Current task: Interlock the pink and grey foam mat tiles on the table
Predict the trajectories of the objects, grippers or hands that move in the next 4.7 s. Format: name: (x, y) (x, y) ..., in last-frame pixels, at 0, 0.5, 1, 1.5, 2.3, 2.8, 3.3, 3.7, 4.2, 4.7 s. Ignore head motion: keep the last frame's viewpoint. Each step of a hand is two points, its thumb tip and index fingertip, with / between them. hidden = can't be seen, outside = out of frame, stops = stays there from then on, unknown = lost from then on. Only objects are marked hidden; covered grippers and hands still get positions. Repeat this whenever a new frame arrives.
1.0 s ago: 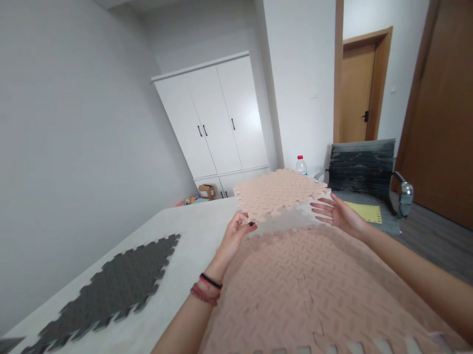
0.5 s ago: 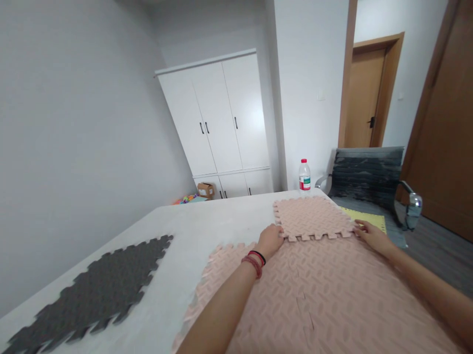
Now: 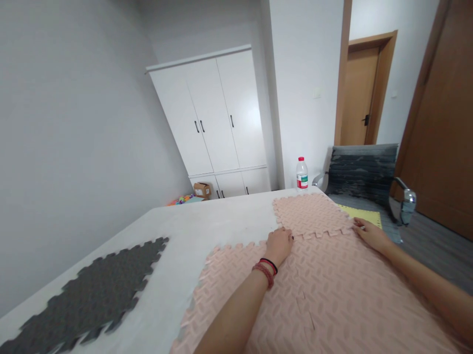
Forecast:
grey foam mat tile: (96, 292) (96, 292) (96, 292) (96, 292) (96, 292) (96, 292) (96, 292) (98, 292) (125, 257) (262, 210)
left hand: (291, 237)/(291, 238) (298, 239)/(301, 234) (302, 240)/(305, 237) (301, 248)/(308, 242) (309, 248)/(311, 239) (309, 248)/(311, 241) (251, 281)/(259, 273) (117, 319)/(109, 331) (128, 272)/(119, 278) (220, 241)/(222, 238)
right hand: (354, 226)/(353, 219) (348, 230)/(344, 230) (323, 241)/(316, 235) (322, 247)/(317, 235) (350, 248)/(343, 236) (343, 246)/(342, 233) (343, 242)/(343, 230) (344, 242)/(344, 231) (342, 241)/(343, 232) (295, 204)/(284, 208)

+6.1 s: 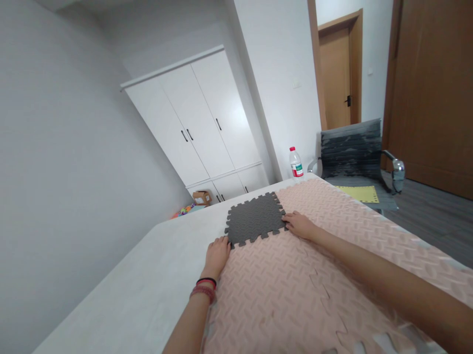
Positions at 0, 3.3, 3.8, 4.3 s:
right hand: (288, 226)/(282, 222) (273, 195)/(273, 194) (266, 215)/(265, 204) (273, 232)/(273, 220)

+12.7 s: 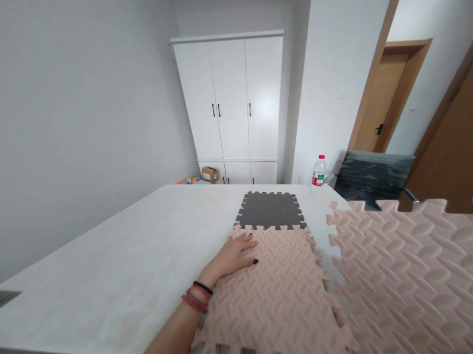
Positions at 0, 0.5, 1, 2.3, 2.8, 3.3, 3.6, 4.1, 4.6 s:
grey foam mat tile: (271, 210) (271, 210) (271, 210) (234, 207) (221, 235) (221, 229) (307, 160) (291, 295) (278, 300)
pink foam mat tile: hidden hidden (263, 281) (275, 302) (275, 302) (275, 302) (275, 302) hidden hidden
left hand: (257, 262)/(258, 242) (242, 236)/(249, 230) (236, 245)/(238, 229) (242, 263)/(244, 236) unknown

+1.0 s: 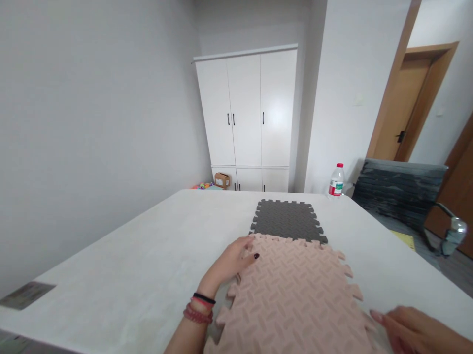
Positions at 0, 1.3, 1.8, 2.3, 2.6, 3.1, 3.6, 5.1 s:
grey foam mat tile: (287, 220) (253, 215) (240, 243) (240, 237) (331, 169) (320, 320) (306, 325) (108, 280)
pink foam mat tile: (288, 300) (304, 327) (304, 327) (304, 327) (304, 327) hidden hidden hidden
left hand: (255, 256)/(257, 239) (262, 276)/(262, 247) unknown
right hand: (375, 313)/(390, 344) (310, 231)/(299, 224) (309, 253)/(295, 243) (305, 243)/(297, 235) (348, 203)/(349, 215) outside outside outside

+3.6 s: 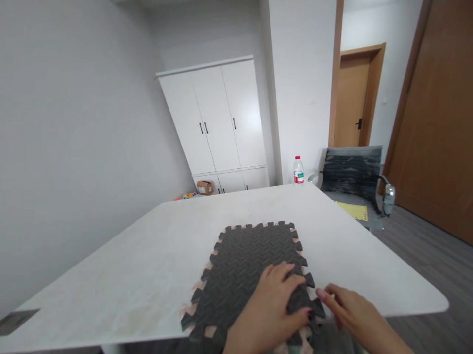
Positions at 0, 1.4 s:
grey foam mat tile: (250, 275) (93, 287)
left hand: (308, 314)/(307, 281) (158, 274)/(160, 264)
right hand: (320, 291)/(327, 308) (409, 294)/(412, 282)

